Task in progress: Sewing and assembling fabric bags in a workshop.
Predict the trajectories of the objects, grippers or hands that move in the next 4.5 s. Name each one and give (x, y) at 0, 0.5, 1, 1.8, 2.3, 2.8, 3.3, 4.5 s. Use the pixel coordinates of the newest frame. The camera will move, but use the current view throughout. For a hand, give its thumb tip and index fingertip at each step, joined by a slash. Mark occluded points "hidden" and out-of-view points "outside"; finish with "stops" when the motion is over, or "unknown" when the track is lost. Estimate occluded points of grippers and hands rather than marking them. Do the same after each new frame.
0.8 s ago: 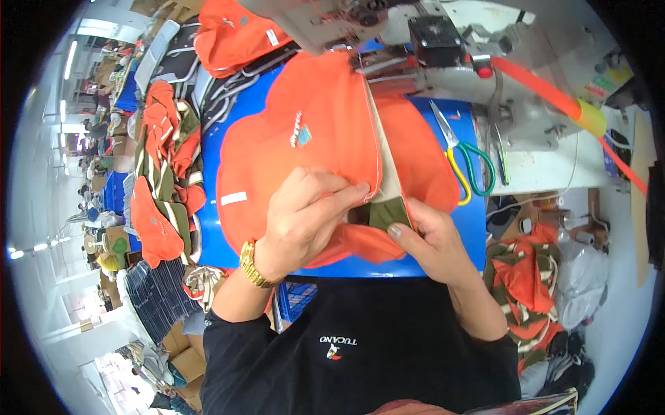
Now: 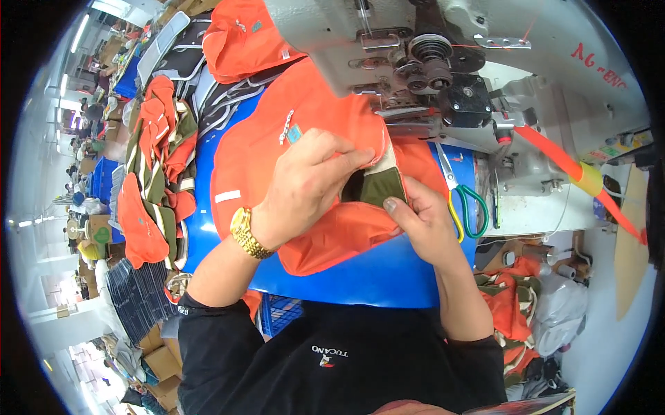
orange fabric bag with logo and green lining: (317, 166) (311, 161) (316, 166) (317, 170) (316, 173) (315, 174) (317, 180) (327, 199)
left hand: (345, 172)/(368, 155) (345, 144)/(352, 122) (335, 152)/(349, 141) (334, 148)/(362, 138) (353, 145)/(372, 126) (337, 157)/(363, 131) (372, 172)/(364, 138) (406, 248)/(383, 253)
right hand: (387, 202)/(374, 178) (383, 172)/(374, 161) (383, 170)/(401, 164) (390, 189)/(374, 188) (387, 176)/(369, 169) (395, 173)/(395, 178) (390, 176)/(377, 183) (388, 169)/(369, 153)

